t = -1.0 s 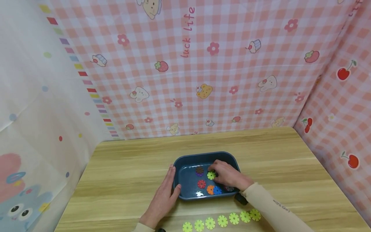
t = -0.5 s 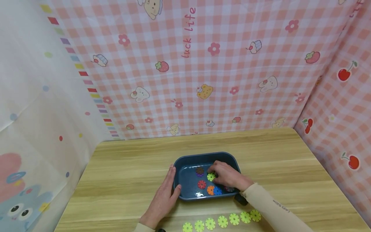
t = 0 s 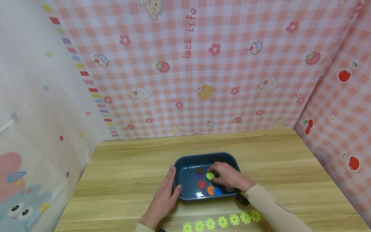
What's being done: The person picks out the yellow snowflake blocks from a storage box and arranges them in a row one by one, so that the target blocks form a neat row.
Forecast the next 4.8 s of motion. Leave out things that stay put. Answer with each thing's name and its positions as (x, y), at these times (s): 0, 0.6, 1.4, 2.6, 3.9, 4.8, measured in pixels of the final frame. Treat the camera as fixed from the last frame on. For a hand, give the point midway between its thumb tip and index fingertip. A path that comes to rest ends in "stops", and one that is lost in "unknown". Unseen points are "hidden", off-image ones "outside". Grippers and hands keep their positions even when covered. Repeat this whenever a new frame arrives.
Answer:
yellow snowflake block: (210, 176) (210, 172) (219, 173) (243, 181) (276, 196) (288, 208)
right hand: (207, 173) (207, 171) (217, 172) (238, 180) (271, 194) (281, 205)

